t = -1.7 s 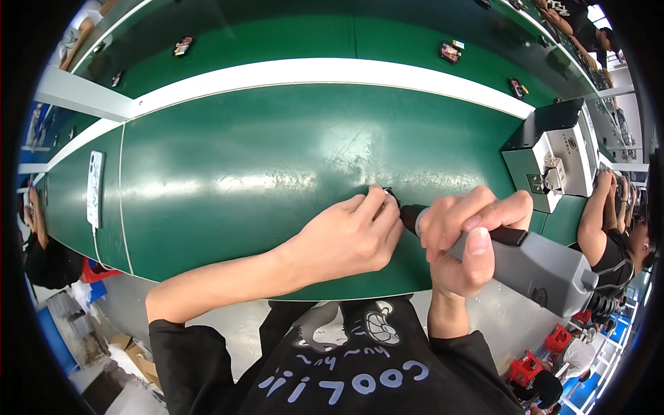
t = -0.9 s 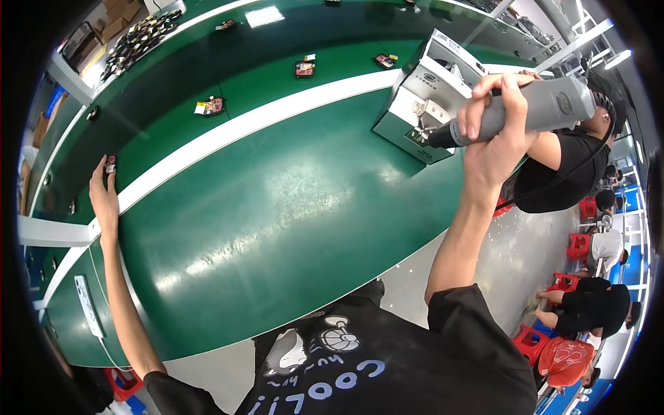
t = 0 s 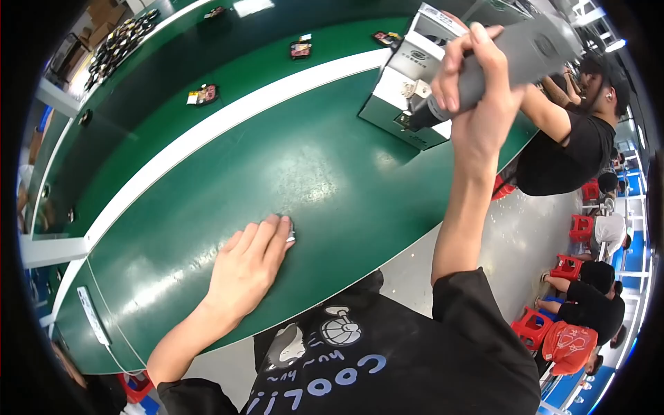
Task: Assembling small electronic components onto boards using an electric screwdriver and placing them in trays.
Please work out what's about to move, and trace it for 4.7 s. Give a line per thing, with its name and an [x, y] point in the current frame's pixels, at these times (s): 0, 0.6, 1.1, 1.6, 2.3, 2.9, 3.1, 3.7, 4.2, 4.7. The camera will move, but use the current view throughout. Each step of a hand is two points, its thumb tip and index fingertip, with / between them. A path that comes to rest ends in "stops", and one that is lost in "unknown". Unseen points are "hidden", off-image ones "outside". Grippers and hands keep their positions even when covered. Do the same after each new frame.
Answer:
grey electric screwdriver: [496, 68] [381, 202] [359, 197] [359, 192] [368, 199] [423, 190] [500, 131] [503, 65] [492, 115] [470, 187]
small red circuit board in black casing: [288, 230] [282, 226] [279, 226] [280, 224] [272, 226] [287, 218] [271, 194] [188, 95] stops
small red circuit board in black casing: [72, 215] [72, 215] [72, 215] [72, 215] [72, 215] [72, 215] [72, 215] [79, 191] [85, 177] [255, 210]
left hand: [277, 247]/[282, 220] [284, 248]/[286, 240] [288, 246]/[287, 238] [291, 246]/[291, 237] [287, 253]/[288, 237] [279, 248]/[285, 236] [251, 217]/[257, 205] [98, 179]/[90, 170] [92, 173]/[89, 163] [258, 225]/[269, 195]
right hand: [483, 36]/[468, 50] [353, 202]/[350, 178] [336, 191]/[333, 178] [338, 191]/[335, 177] [296, 205]/[324, 193] [460, 182]/[429, 174] [543, 114]/[514, 94] [498, 31]/[485, 41] [476, 86]/[465, 101] [455, 163]/[446, 162]

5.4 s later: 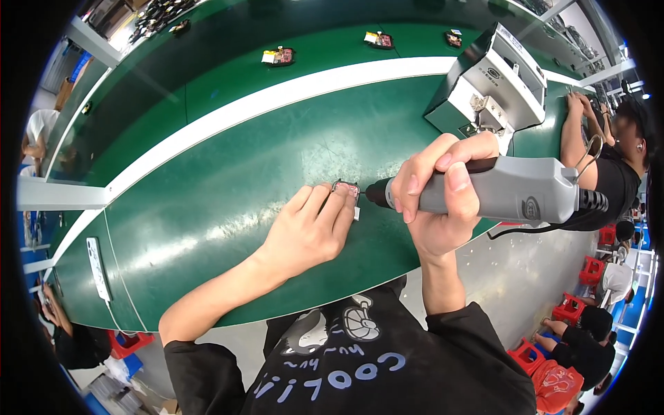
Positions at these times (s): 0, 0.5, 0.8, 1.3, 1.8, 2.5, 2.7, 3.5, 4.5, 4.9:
grey electric screwdriver: [488, 190] [465, 177] [453, 164] [464, 169] [453, 192] [407, 186] stops
small red circuit board in black casing: [347, 193] [345, 194] [346, 193] [347, 194] [218, 117] stops
thin dark screwdriver bit: hidden hidden hidden hidden hidden hidden hidden [253, 238] [251, 235] [235, 255]
thin dark screwdriver bit: hidden hidden hidden hidden hidden hidden hidden [254, 234] [252, 232] [243, 249]
left hand: [336, 214]/[349, 192] [337, 219]/[344, 201] [338, 219]/[344, 201] [338, 220]/[342, 205] [184, 90]/[184, 71] unknown
right hand: [456, 166]/[451, 161] [448, 156]/[439, 154] [420, 153]/[422, 151] [412, 161]/[417, 162] [486, 199]/[465, 177] [393, 208]/[395, 193] [386, 216]/[390, 201] [298, 235]/[274, 224] [286, 234]/[268, 226] [267, 244]/[254, 238]

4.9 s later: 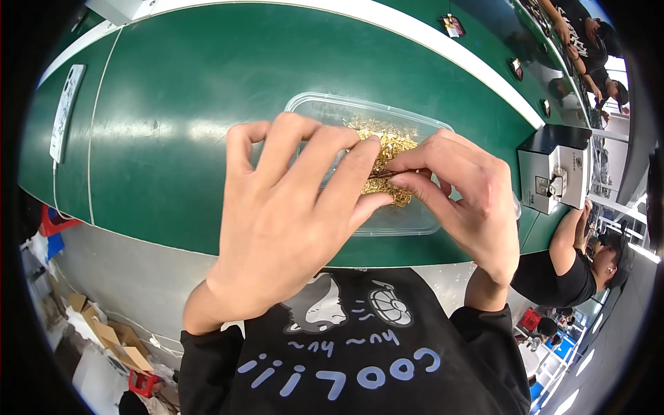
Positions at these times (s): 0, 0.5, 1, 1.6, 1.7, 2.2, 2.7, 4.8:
thin dark screwdriver bit: [376, 175] [363, 165] [359, 162] [369, 155] [367, 153] [365, 152] [372, 148] [444, 121]
thin dark screwdriver bit: [387, 173] [404, 156] [426, 160] [409, 160] [409, 157] [422, 163] [487, 179] [441, 124]
left hand: [362, 186]/[361, 157] [344, 168]/[347, 154] [337, 170]/[336, 159] [340, 162]/[351, 143] [338, 162]/[351, 143] [341, 158]/[350, 136] [373, 153]/[377, 144] [422, 139]/[433, 82]
right hand: [401, 181]/[398, 165] [413, 170]/[425, 156] [431, 174]/[439, 162] [432, 171]/[435, 157] [427, 173]/[430, 156] [439, 178]/[443, 161] [485, 194]/[502, 174] [453, 139]/[470, 127]

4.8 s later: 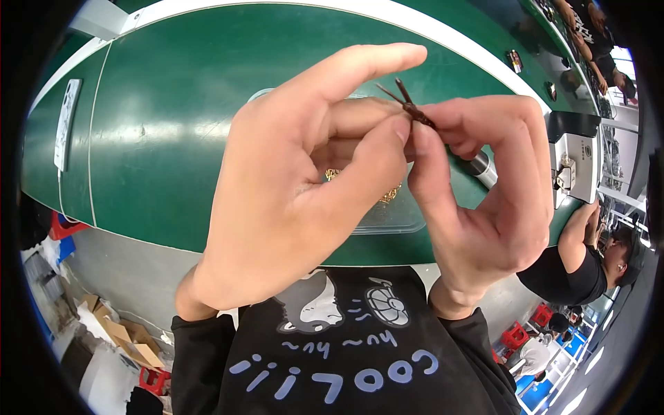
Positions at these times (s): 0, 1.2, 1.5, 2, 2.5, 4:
thin dark screwdriver bit: [409, 102] [503, 163] [503, 161] [493, 158] [486, 164] [477, 171]
thin dark screwdriver bit: [407, 107] [501, 162] [500, 162] [494, 161] [486, 167] [479, 170]
left hand: [386, 125]/[401, 60] [602, 158]/[604, 159] [597, 160]/[602, 165] [382, 131]/[402, 110] [345, 145]/[370, 134] [347, 175]/[360, 171]
right hand: [431, 124]/[448, 108] [498, 177]/[509, 173] [497, 178]/[509, 171] [495, 169]/[505, 163] [488, 176]/[498, 169] [480, 186]/[490, 181]

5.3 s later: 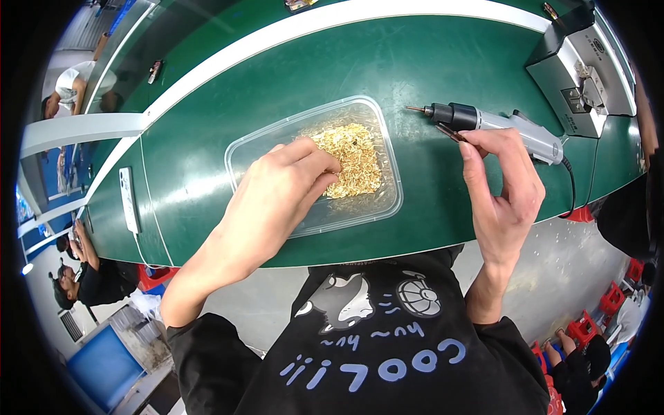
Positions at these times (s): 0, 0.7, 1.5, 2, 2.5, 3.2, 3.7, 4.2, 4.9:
thin dark screwdriver bit: [451, 133] [447, 137] [437, 137] [445, 139] [441, 150] [443, 156] [376, 165] [365, 164] [352, 163]
thin dark screwdriver bit: [453, 131] [449, 136] [437, 132] [446, 134] [448, 146] [448, 153] [378, 160] [364, 160] [346, 160]
right hand: [465, 147]/[470, 138] [459, 152]/[464, 143] [452, 151]/[459, 135] [458, 155]/[465, 147] [450, 159]/[461, 148] [457, 160]/[468, 150] [397, 173]/[395, 163] [364, 163]/[361, 158] [393, 147]/[388, 118]

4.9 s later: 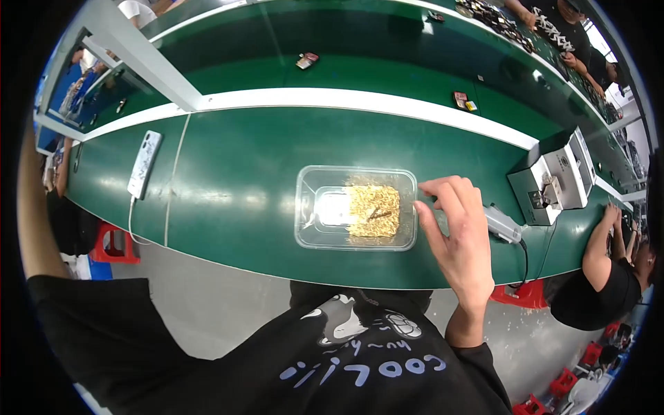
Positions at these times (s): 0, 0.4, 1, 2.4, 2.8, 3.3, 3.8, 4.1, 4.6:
grey electric screwdriver: [493, 220] [493, 220] [493, 220] [551, 301] [537, 289] [609, 198] [601, 195] [550, 227] [509, 207]
small red circuit board in black casing: [463, 101] [463, 101] [463, 101] [489, 114] [447, 206] [437, 214] [432, 215] [419, 210] [413, 212]
clear plastic tub of brass screws: [356, 209] [356, 209] [351, 212] [246, 158] stops
thin dark screwdriver bit: [379, 216] [379, 216] [347, 207] hidden hidden hidden hidden hidden hidden
thin dark screwdriver bit: [373, 213] [373, 213] [341, 206] hidden hidden hidden hidden hidden hidden
right hand: [417, 211]/[422, 193] [427, 248]/[439, 226] [426, 244]/[434, 226] [533, 283]/[548, 306] [519, 256]/[538, 249] [622, 178]/[613, 175] [608, 173]/[598, 173] [583, 225]/[564, 202] [525, 195]/[502, 184]

